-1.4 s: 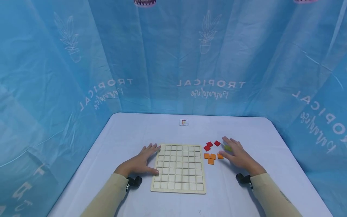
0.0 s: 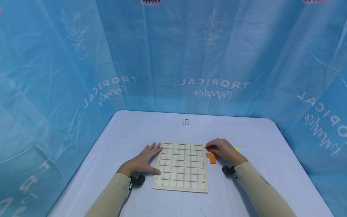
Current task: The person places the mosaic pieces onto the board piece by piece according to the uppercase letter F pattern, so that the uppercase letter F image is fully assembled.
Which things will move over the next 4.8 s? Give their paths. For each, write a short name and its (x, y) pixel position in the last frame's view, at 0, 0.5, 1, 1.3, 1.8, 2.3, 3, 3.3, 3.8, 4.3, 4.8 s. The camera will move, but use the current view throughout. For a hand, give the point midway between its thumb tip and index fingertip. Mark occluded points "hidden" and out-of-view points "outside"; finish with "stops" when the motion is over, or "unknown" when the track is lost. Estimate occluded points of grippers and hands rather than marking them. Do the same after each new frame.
red square mosaic tile: (209, 148) (208, 147) (204, 145) (199, 144) (187, 146) (177, 151) stops
right hand: (203, 148) (203, 148) (199, 144) (194, 144) (182, 145) (173, 150) (170, 150) (170, 150) (186, 141) (204, 138) (208, 148)

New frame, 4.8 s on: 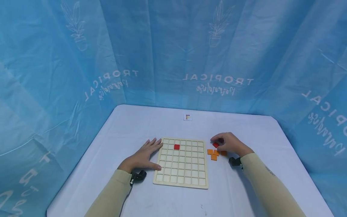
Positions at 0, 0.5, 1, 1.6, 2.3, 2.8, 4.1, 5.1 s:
red square mosaic tile: (216, 145) (216, 145) (215, 141) (205, 139) (189, 142) (185, 145) (183, 148) (183, 148)
right hand: (209, 145) (209, 145) (208, 142) (198, 140) (183, 144) (178, 146) (181, 146) (193, 137)

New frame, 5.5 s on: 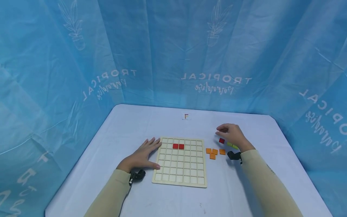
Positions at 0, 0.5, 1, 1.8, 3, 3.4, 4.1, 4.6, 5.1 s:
red square mosaic tile: (222, 140) (221, 140) (222, 140) (218, 138) (192, 145) (187, 147) stops
right hand: (212, 132) (216, 139) (216, 140) (212, 138) (186, 146) (181, 147) (181, 148) (195, 143) (209, 146)

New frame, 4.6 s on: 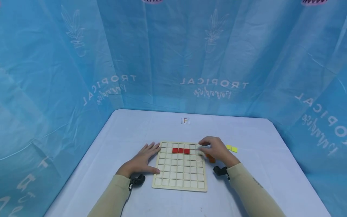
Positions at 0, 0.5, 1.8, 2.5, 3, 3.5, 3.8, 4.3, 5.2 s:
orange square mosaic tile: hidden hidden (222, 155) (215, 150) (198, 149) (179, 153) (176, 155) stops
right hand: (195, 146) (208, 150) (217, 155) (211, 150) (193, 149) (175, 153) (171, 155) (170, 156) (190, 147)

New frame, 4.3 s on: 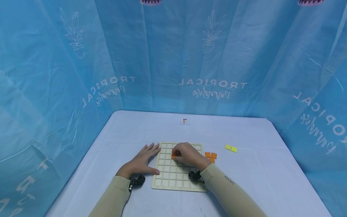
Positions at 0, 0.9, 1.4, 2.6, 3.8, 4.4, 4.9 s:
orange square mosaic tile: (214, 156) (214, 156) (214, 156) (214, 156) (201, 151) (182, 157) (174, 162)
right hand: (169, 156) (189, 148) (209, 153) (209, 155) (196, 151) (177, 157) (170, 161)

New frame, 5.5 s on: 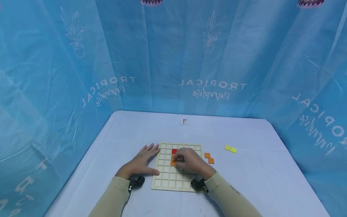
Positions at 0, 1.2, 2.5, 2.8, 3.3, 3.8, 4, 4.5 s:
orange square mosaic tile: (211, 161) (211, 161) (209, 158) (202, 159) (189, 163) (180, 168) (177, 169) (173, 169)
right hand: (171, 161) (207, 160) (204, 157) (196, 159) (184, 163) (175, 168) (172, 169) (168, 170)

